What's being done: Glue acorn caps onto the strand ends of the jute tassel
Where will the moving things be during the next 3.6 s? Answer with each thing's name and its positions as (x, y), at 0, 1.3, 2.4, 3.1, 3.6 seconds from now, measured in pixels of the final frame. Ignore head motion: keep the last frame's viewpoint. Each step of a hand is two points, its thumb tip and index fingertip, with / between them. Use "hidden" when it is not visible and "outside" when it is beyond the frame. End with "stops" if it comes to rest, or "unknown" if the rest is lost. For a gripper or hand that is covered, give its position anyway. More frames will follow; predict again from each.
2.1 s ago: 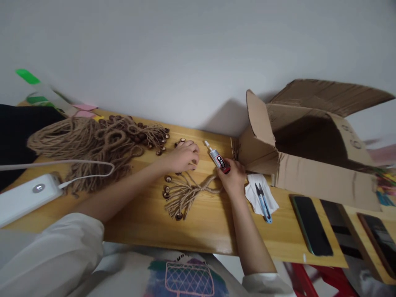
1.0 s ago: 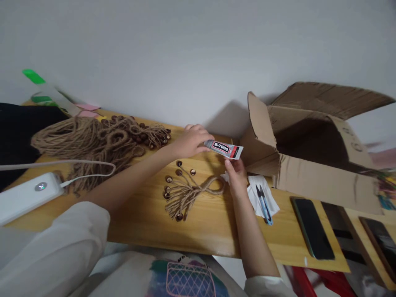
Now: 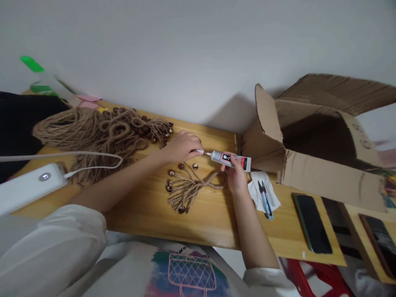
B-7000 glue tube: (230, 160) (233, 157) (233, 158) (222, 150) (268, 121)
brown acorn cap: (195, 166) (195, 166) (196, 165) (144, 83) (165, 109)
left hand: (202, 153)/(201, 152) (204, 159)/(203, 157) (195, 170)/(196, 168) (158, 99)/(163, 82) (171, 127)/(179, 112)
right hand: (231, 155)/(224, 155) (242, 153)/(234, 155) (240, 154)/(233, 153) (234, 139)/(211, 143) (294, 96)/(252, 97)

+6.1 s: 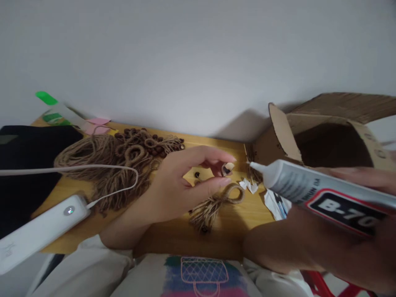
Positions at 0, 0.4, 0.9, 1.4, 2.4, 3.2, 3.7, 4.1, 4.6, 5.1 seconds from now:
B-7000 glue tube: (331, 204) (358, 192) (297, 235) (263, 242) (275, 260) (254, 241) (259, 238) (318, 240) (312, 173) hidden
brown acorn cap: (227, 169) (234, 180) (315, 278) (294, 282) (294, 284) (264, 241) (269, 237) (308, 216) hidden (259, 186)
left hand: (229, 182)/(237, 164) (241, 198)/(248, 177) unknown
right hand: outside/(352, 172) outside/(367, 170) (279, 259)/(282, 196) (311, 291)/outside (326, 296)/outside (326, 267)/(311, 271) unknown

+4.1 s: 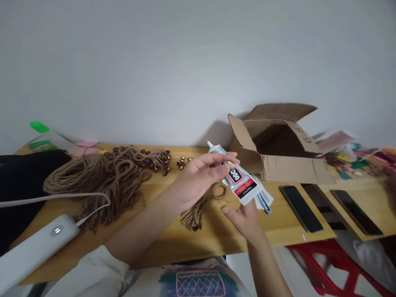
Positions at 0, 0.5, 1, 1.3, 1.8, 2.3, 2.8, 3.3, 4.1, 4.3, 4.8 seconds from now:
B-7000 glue tube: (236, 176) (237, 147) (290, 144) (300, 169) (201, 205) (189, 203) (179, 209) (181, 216) (189, 208) (188, 206) (190, 209)
brown acorn cap: (230, 165) (226, 163) (202, 152) (214, 167) (202, 196) (190, 194) (181, 199) (182, 205) (191, 197) (189, 195) (192, 198)
white tissue: (263, 199) (263, 199) (263, 199) (263, 199) (263, 199) (254, 186) (217, 223) (228, 218) (242, 212) (250, 196) (310, 267)
blue thread snips: (264, 203) (264, 203) (264, 203) (264, 203) (264, 203) (258, 196) hidden hidden hidden hidden hidden
left hand: (233, 169)/(236, 163) (222, 171)/(231, 155) (205, 159)/(209, 146) (214, 174)/(218, 162) (202, 201)/(203, 194) (191, 196)/(192, 191) (181, 203)/(182, 196) (182, 208)/(184, 201) (191, 200)/(191, 194) (189, 199)/(189, 193) (193, 200)/(194, 195)
right hand: (224, 204)/(230, 177) (272, 141)/(238, 129) (313, 145)/(291, 129) (318, 169)/(302, 162) (210, 213)/(212, 194) (254, 193)/(255, 188) (223, 235)/(220, 222) (233, 228)/(231, 218) (248, 221)/(247, 212) (252, 204)/(252, 199) (308, 272)/(310, 273)

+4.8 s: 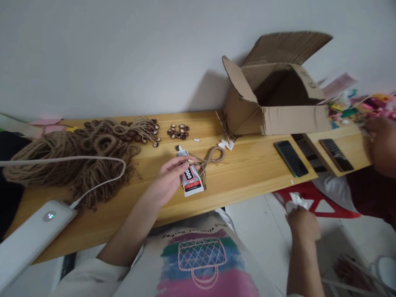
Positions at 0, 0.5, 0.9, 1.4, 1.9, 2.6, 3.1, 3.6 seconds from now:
B-7000 glue tube: (189, 173) (182, 173) (186, 167) (188, 165) (196, 158) (197, 162) (199, 163) (201, 162)
brown acorn cap: (190, 163) (183, 162) (187, 157) (189, 156) (198, 150) (200, 154) (202, 155) (204, 155)
white tissue: (298, 203) (252, 147) (248, 147) (250, 148) (249, 146) (253, 149) (253, 149) (249, 148)
blue thread snips: hidden hidden (253, 150) (253, 150) (253, 150) (267, 147) (263, 155) (257, 152)
left hand: (191, 164)/(191, 159) (184, 164)/(185, 159) (189, 158)/(188, 155) (191, 158)/(191, 153) (201, 152)/(202, 147) (201, 156)/(202, 151) (203, 158)/(204, 153) (206, 157)/(205, 153)
right hand: (294, 207)/(295, 207) (255, 152)/(254, 147) (249, 151)/(252, 145) (256, 151)/(256, 149) (251, 152)/(253, 150) (265, 150)/(263, 151) (262, 156)/(261, 156) (254, 153)/(254, 152)

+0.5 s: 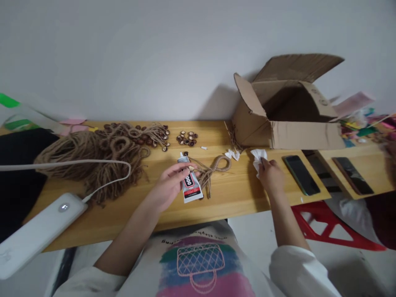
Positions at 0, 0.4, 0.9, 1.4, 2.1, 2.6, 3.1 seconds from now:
B-7000 glue tube: (189, 179) (193, 174) (195, 172) (204, 165) (204, 169) (206, 171) (208, 170)
brown acorn cap: (191, 168) (195, 164) (197, 163) (206, 159) (208, 162) (210, 164) (212, 163)
blue thread snips: hidden (260, 162) (260, 163) (260, 163) (275, 161) (270, 168) (264, 165)
left hand: (192, 171)/(192, 166) (197, 165)/(195, 162) (198, 165)/(198, 161) (209, 161)/(210, 156) (209, 165)/(209, 160) (211, 166)/(211, 161) (213, 165)/(213, 161)
right hand: (262, 165)/(261, 160) (256, 163)/(259, 157) (264, 164)/(263, 162) (258, 164)/(260, 162) (273, 163)/(271, 164) (270, 170)/(268, 169) (260, 165)/(261, 164)

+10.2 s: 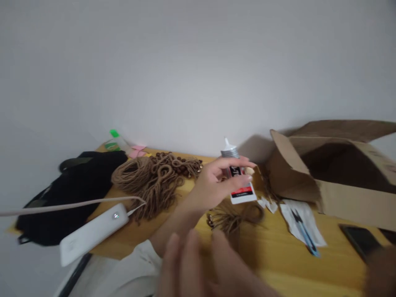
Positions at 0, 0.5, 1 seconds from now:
B-7000 glue tube: (237, 174) (230, 177) (246, 161)
brown acorn cap: (249, 172) (244, 175) (247, 151)
left hand: (251, 178)/(253, 166) (249, 180)/(252, 170) (246, 157)/(247, 147)

